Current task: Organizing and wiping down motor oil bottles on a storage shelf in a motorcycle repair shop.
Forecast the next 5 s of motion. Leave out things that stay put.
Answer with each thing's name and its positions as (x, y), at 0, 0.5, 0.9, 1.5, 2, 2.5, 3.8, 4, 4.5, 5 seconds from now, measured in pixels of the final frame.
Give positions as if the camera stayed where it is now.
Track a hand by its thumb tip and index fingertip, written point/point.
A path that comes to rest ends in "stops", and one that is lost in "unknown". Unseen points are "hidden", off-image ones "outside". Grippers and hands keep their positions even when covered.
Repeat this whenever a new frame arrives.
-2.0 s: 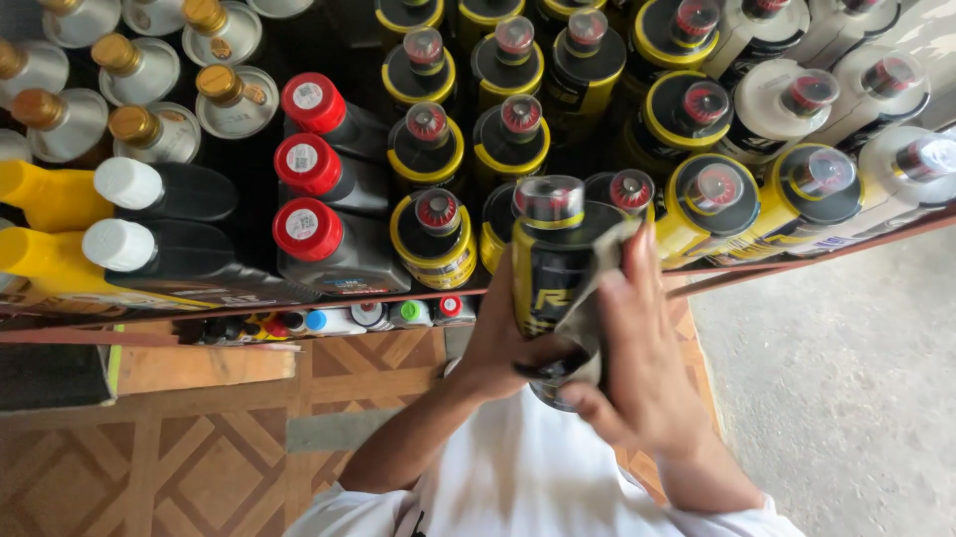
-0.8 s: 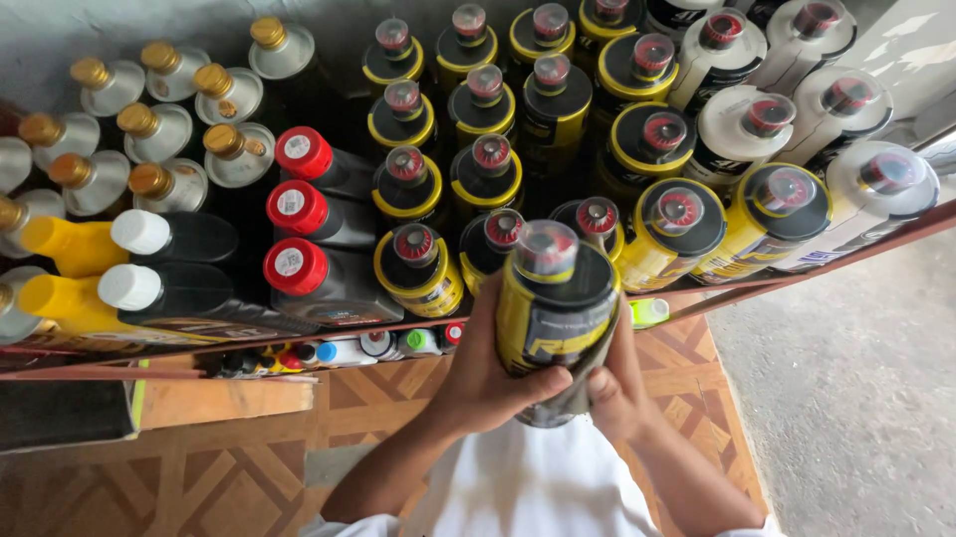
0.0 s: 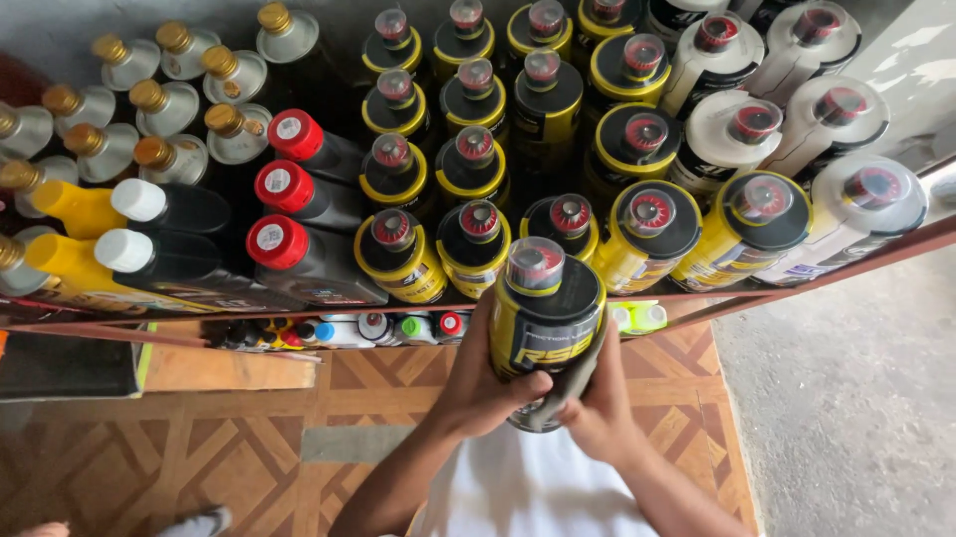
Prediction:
yellow and black oil bottle: (544, 328) (574, 320) (590, 335) (545, 324) (531, 328) (514, 345) (552, 331) (573, 324) (532, 314) (511, 317)
olive-gray wiping cloth: (571, 383) (589, 393) (620, 410) (605, 346) (596, 336) (589, 315) (569, 402) (581, 400) (587, 321) (576, 288)
left hand: (551, 385)/(525, 278) (583, 375)/(538, 273) (601, 401)/(559, 291) (553, 373)/(519, 268) (526, 376)/(515, 278) (504, 389)/(507, 299) (502, 363)/(539, 287) (550, 397)/(519, 273) (529, 356)/(506, 255) (496, 351)/(501, 272)
right hand: (556, 409)/(582, 296) (565, 411)/(605, 310) (603, 434)/(638, 314) (561, 372)/(617, 294) (573, 366)/(568, 313) (557, 366)/(566, 293) (527, 424)/(580, 333) (538, 410)/(591, 325) (533, 344)/(592, 248) (545, 324)/(532, 302)

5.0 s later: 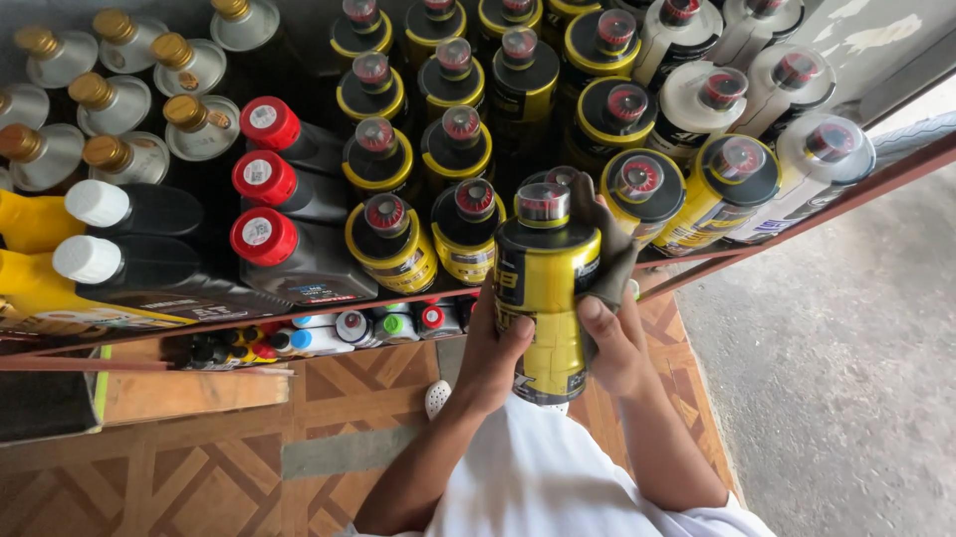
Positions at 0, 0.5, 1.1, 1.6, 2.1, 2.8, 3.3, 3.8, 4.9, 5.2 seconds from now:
yellow and black oil bottle: (545, 291) (545, 290) (615, 260) (585, 221) (554, 221) (519, 213) (526, 206) (526, 203) (529, 222) (524, 250)
olive-gray wiping cloth: (609, 257) (609, 291) (613, 360) (631, 285) (599, 295) (546, 245) (562, 252) (548, 240) (591, 258) (594, 248)
left hand: (539, 323)/(524, 251) (530, 330)/(535, 252) (583, 302)/(588, 211) (571, 275)/(542, 168) (545, 263)/(504, 161) (506, 258)/(476, 164) (523, 259)/(484, 154) (522, 255)/(485, 160) (538, 282)/(487, 177) (508, 291)/(506, 204)
right hand: (582, 294)/(565, 275) (587, 321)/(577, 274) (572, 372)/(636, 277) (575, 308)/(664, 216) (570, 313)/(618, 224) (519, 322)/(526, 215) (535, 304)/(570, 184) (528, 304)/(527, 214) (539, 288)/(595, 198) (545, 266)/(586, 181)

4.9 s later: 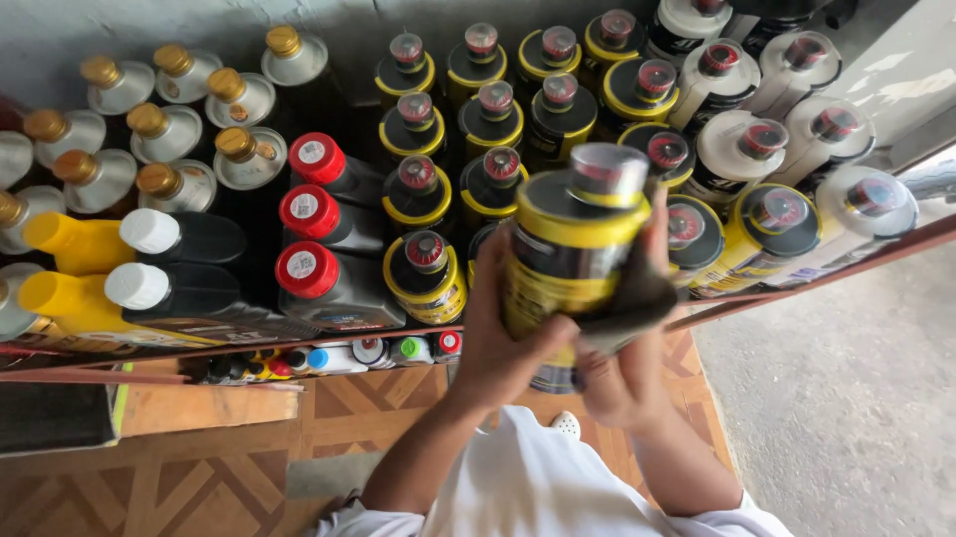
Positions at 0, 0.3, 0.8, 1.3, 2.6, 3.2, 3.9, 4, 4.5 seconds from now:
yellow and black oil bottle: (568, 265) (561, 293) (511, 297) (547, 325) (578, 359) (557, 342) (526, 339) (521, 336) (520, 355)
olive-gray wiping cloth: (632, 303) (634, 292) (563, 376) (611, 339) (596, 442) (627, 377) (571, 407) (568, 418) (603, 424)
left hand: (578, 327)/(525, 219) (547, 336)/(540, 243) (506, 343)/(502, 273) (547, 365)/(528, 277) (549, 421)/(554, 293) (585, 424)/(530, 277) (570, 404)/(500, 286) (569, 409)/(490, 295) (549, 416)/(485, 294)
right hand: (577, 331)/(636, 243) (584, 310)/(624, 224) (534, 398)/(569, 302) (562, 367)/(585, 283) (562, 449)/(613, 349) (582, 395)/(621, 313) (597, 358)/(562, 341) (599, 347)/(554, 336) (603, 368)/(577, 366)

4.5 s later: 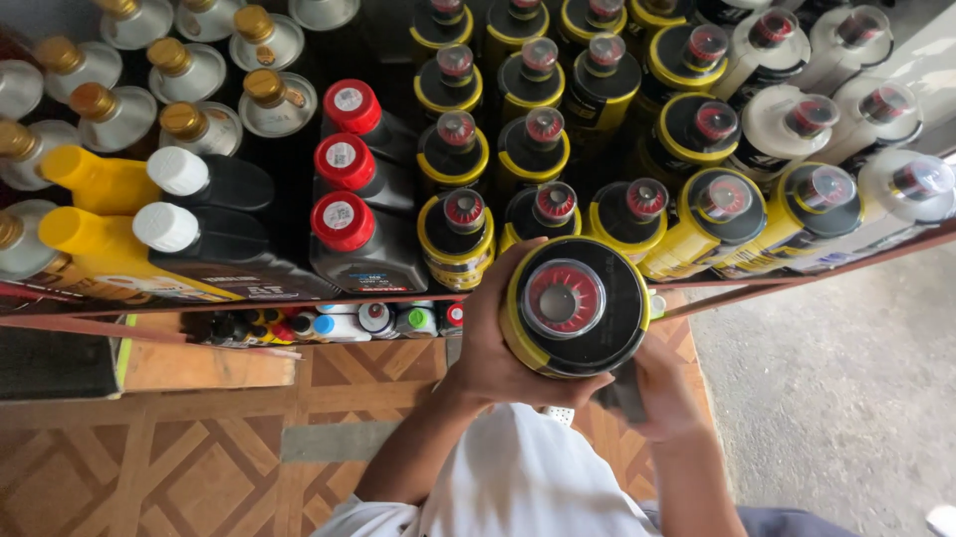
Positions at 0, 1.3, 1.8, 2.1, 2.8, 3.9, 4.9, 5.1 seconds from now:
yellow and black oil bottle: (574, 310) (594, 352) (580, 334) (572, 336) (575, 345) (572, 367) (606, 371) (600, 393)
olive-gray wiping cloth: (624, 394) (675, 353) (669, 344) (630, 375) (622, 312) (627, 367) hidden hidden
left hand: (597, 374)/(544, 245) (607, 424)/(594, 273) (596, 397)/(581, 276) (599, 403)/(576, 275) (593, 406)/(580, 284) (601, 419)/(598, 311) (598, 422)/(643, 317) (541, 410)/(610, 322)
right hand: (628, 340)/(601, 336) (706, 385)/(603, 299) (640, 354)/(632, 300) (616, 380)/(600, 340) (622, 347)/(575, 265) (627, 374)/(606, 326) (661, 441)/(593, 287) (663, 454)/(584, 322)

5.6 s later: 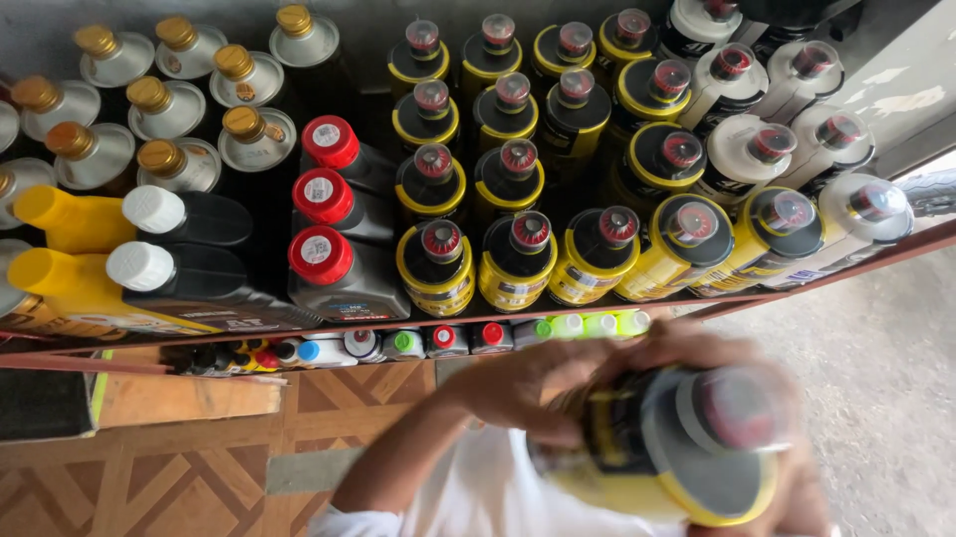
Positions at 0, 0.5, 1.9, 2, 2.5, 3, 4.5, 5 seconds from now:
yellow and black oil bottle: (665, 445) (666, 43) (589, 143) (588, 148) (587, 162) (589, 174) stops
yellow and black oil bottle: (572, 124) (572, 124) (572, 124) (572, 124) (572, 124) (568, 91) (693, 444) (567, 391)
left hand: (577, 442)/(648, 363) (665, 109)/outside (571, 186)/(575, 77) (568, 187)/(572, 76) (561, 192)/(568, 70) (533, 83)/(542, 53) (637, 444)/(610, 261) (568, 428)/(569, 338)
right hand: (684, 494)/(664, 361) (635, 96)/outside (618, 176)/(567, 110) (615, 181)/(566, 115) (630, 159)/(577, 103) (552, 125)/(601, 55) (674, 489)/(736, 300) (627, 362)/(665, 391)

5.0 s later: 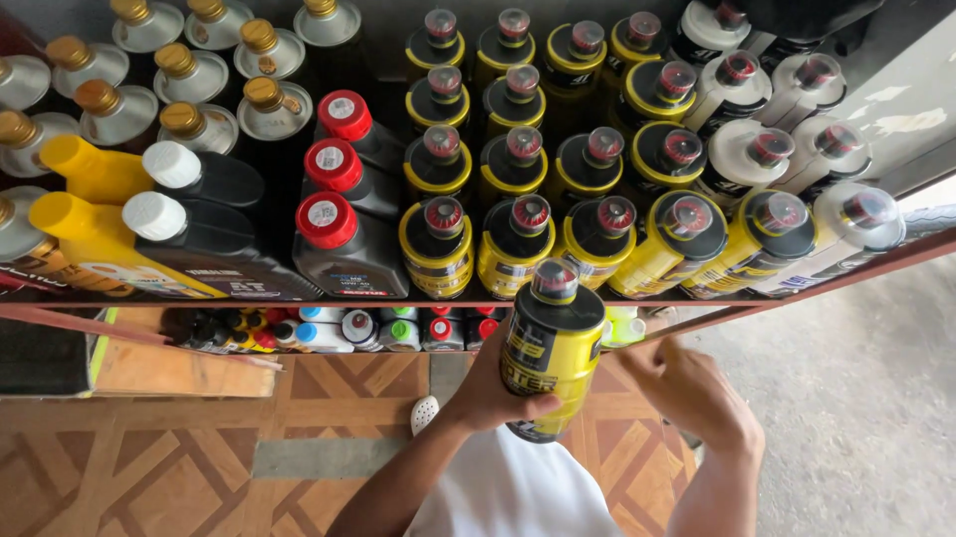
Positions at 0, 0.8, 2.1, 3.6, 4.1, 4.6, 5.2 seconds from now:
olive-gray wiping cloth: hidden (687, 352) (573, 359) (549, 394) (539, 440) (554, 450) (584, 422)
yellow and black oil bottle: (550, 355) (595, 364) (470, 430) (532, 374) (525, 378) (530, 382) (560, 367)
left hand: (552, 405)/(558, 322) (588, 414)/(590, 341) (470, 485)/(490, 413) (529, 393)/(553, 357) (509, 384)/(527, 357) (513, 381)/(540, 351) (571, 419)/(532, 314)
right hand: (614, 353)/(650, 384) (739, 343)/(708, 318) (565, 370)/(552, 362) (532, 442)/(553, 385) (530, 449)/(568, 389) (532, 459)/(585, 388) (549, 436)/(612, 387)

